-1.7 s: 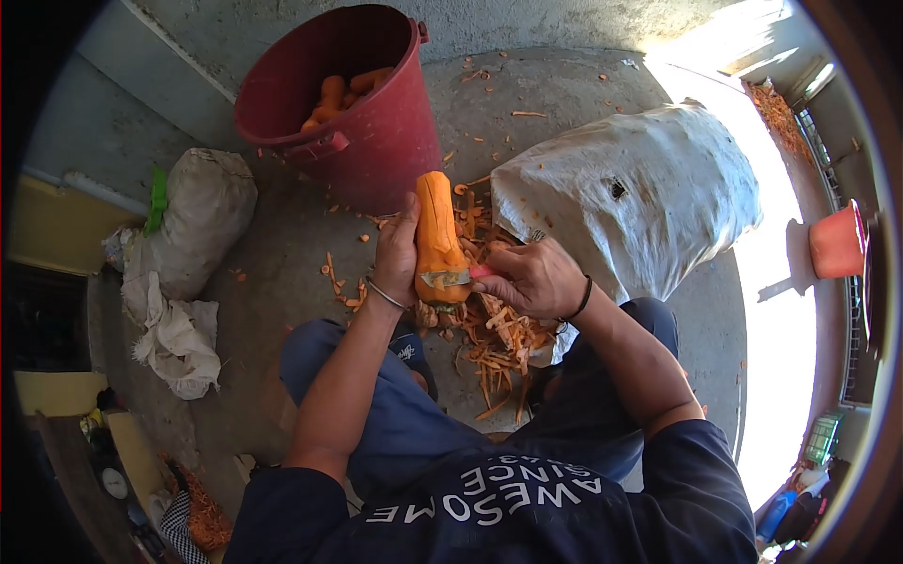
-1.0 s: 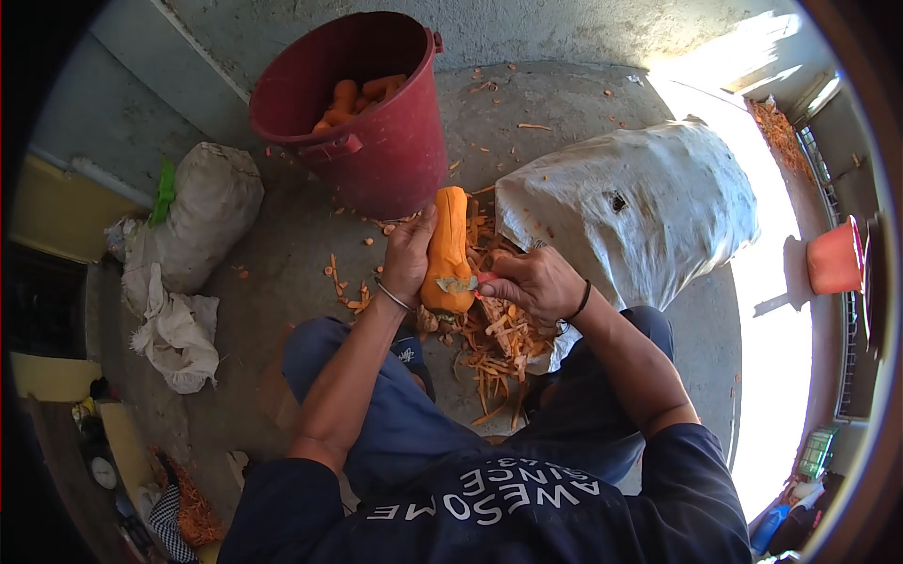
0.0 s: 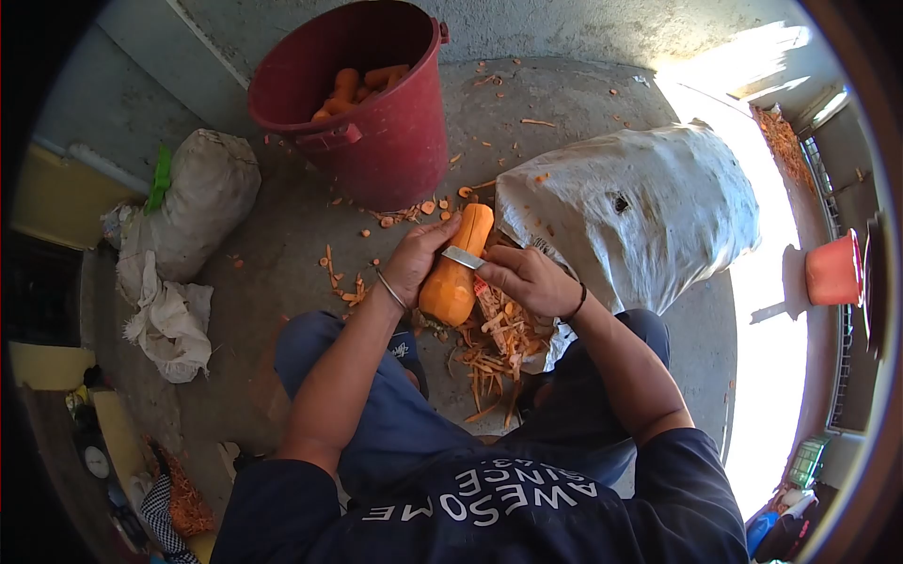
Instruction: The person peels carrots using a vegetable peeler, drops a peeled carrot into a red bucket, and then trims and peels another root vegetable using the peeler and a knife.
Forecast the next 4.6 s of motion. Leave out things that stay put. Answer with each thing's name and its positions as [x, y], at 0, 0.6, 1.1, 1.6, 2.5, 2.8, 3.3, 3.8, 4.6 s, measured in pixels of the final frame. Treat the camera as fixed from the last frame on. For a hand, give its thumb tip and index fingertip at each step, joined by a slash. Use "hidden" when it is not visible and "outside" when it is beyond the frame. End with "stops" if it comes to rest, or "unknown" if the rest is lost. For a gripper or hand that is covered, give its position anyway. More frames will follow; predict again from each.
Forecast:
large peeled carrot: [456, 269] [456, 261] [455, 264] [458, 268] [453, 238] [456, 244] [458, 245] [451, 238] [461, 250]
red-handled knife: [483, 265] [483, 273] [483, 280] [480, 286] [491, 275] [486, 284] [501, 258] [486, 274] [494, 257]
left hand: [454, 214]/[474, 228] [447, 210]/[476, 221] [445, 212]/[468, 223] [455, 222]/[477, 232] [430, 190]/[456, 195] [435, 196]/[460, 205] [432, 195]/[460, 199] [425, 189]/[451, 190] [439, 197]/[465, 202]
right hand: [480, 277]/[488, 274] [466, 319]/[498, 273] [467, 317]/[501, 288] [468, 323]/[495, 296] [494, 271]/[495, 261] [490, 279]/[491, 268] [507, 254]/[510, 249] [500, 272]/[494, 259] [500, 252]/[507, 245]

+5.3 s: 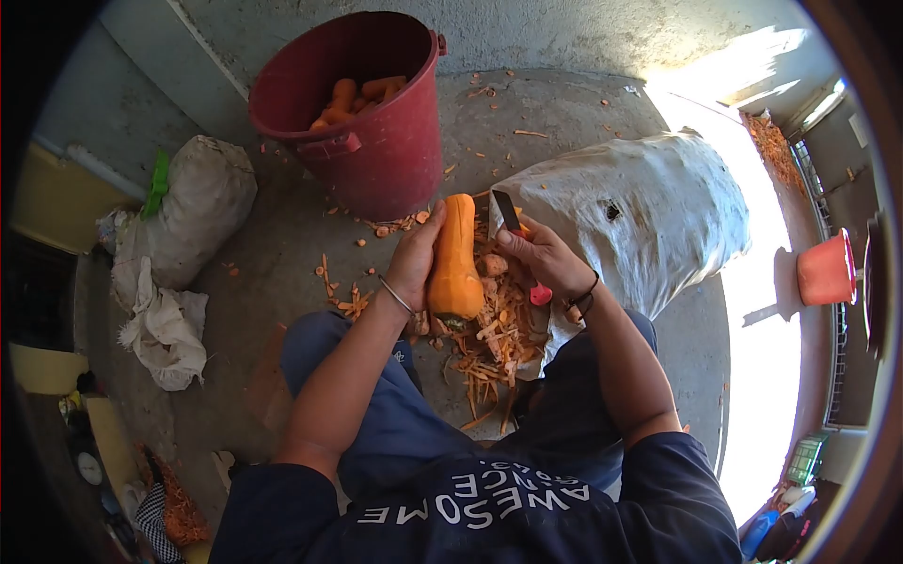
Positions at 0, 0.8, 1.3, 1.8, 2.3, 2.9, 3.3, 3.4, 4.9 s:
large peeled carrot: [456, 259] [473, 260] [463, 246] [469, 252] [467, 245] [471, 240] [473, 243] [475, 244] [480, 237]
red-handled knife: [518, 235] [535, 218] [524, 214] [510, 216] [488, 236] [511, 210] [510, 212] [508, 213] [497, 211]
left hand: [436, 203]/[466, 215] [455, 226]/[497, 233] [436, 216]/[474, 223] [448, 215]/[487, 223] [439, 211]/[478, 220] [447, 208]/[488, 216] [450, 209]/[486, 217] [450, 212]/[487, 221] [454, 208]/[485, 210]
right hand: [500, 232]/[495, 238] [513, 229]/[502, 199] [521, 210]/[519, 234] [508, 218]/[509, 238] [487, 243]/[491, 258] [509, 212]/[519, 234] [511, 217]/[512, 232] [508, 218]/[507, 233] [499, 217]/[510, 242]

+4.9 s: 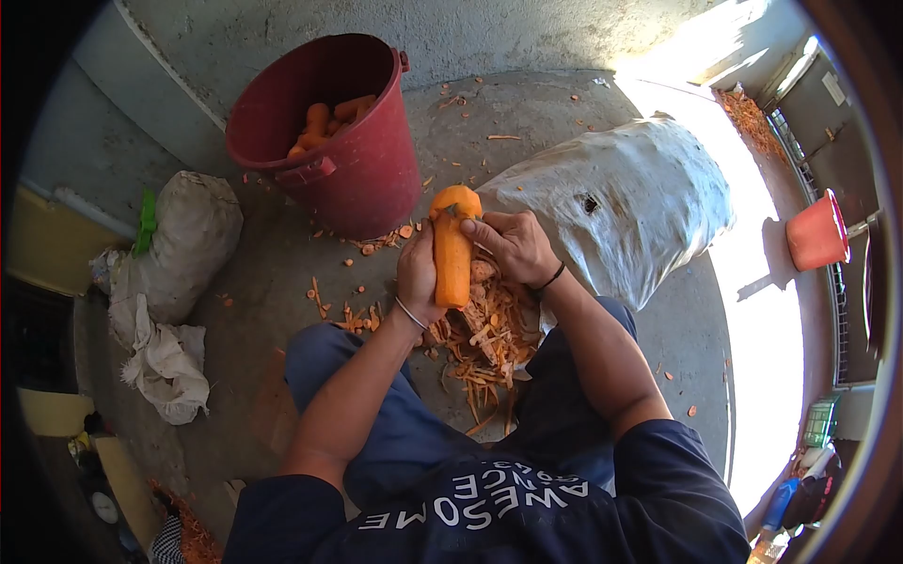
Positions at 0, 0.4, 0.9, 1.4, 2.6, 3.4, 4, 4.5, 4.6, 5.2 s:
large peeled carrot: [453, 244] [451, 248] [453, 242] [440, 237] [448, 253] [424, 231] [416, 230] [433, 236] stops
red-handled knife: [466, 217] [458, 226] [456, 219] [482, 227] [468, 214] [475, 220] [443, 242] [449, 248] [446, 254] [442, 264]
left hand: [425, 219]/[455, 217] [423, 219]/[451, 215] [419, 214]/[451, 211] [408, 216]/[446, 217] [420, 221]/[457, 225] [382, 202]/[429, 200] [375, 210]/[414, 204] [391, 205]/[437, 207] [388, 206]/[436, 208] [386, 210]/[429, 205]
right hand: [467, 222]/[483, 245] [460, 231]/[485, 247] [462, 223]/[482, 239] [472, 240]/[507, 242] [474, 220]/[482, 236] [476, 214]/[499, 235] [456, 240]/[472, 239] [457, 249]/[475, 247] [452, 259]/[468, 254] [446, 270]/[462, 263]

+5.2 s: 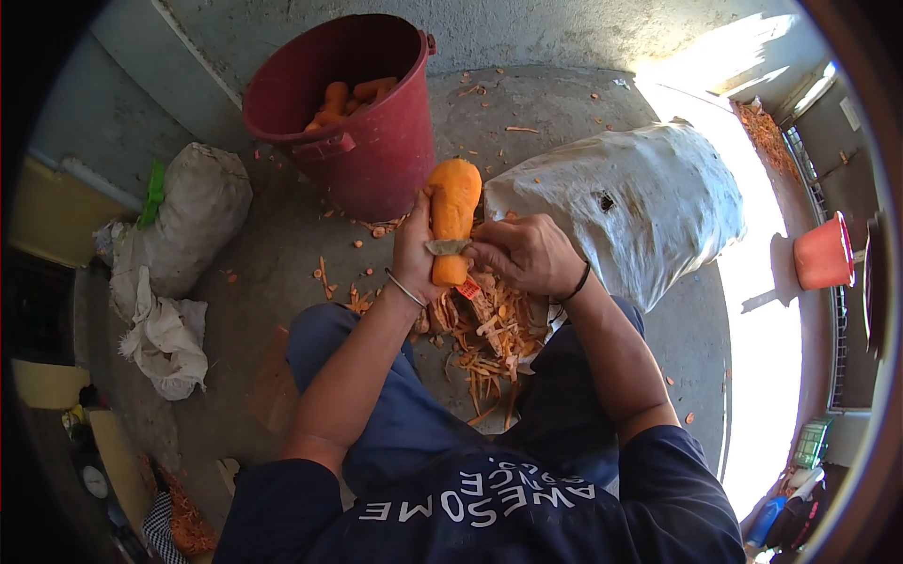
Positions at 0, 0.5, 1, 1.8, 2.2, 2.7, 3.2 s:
red-handled knife: [466, 247] [463, 243] [477, 221] [493, 211] [488, 209] [522, 193] [500, 200]
left hand: [410, 189]/[454, 187] [414, 191]/[457, 194] [426, 192]/[469, 199] [438, 192]/[472, 205] [433, 190]/[466, 197] [434, 188]/[475, 194] [432, 184]/[476, 195]
right hand: [470, 253]/[485, 248] [474, 248]/[495, 246] [486, 225]/[504, 226] [500, 212]/[503, 239] [495, 210]/[499, 235] [482, 230]/[509, 202] [504, 202]/[506, 221]

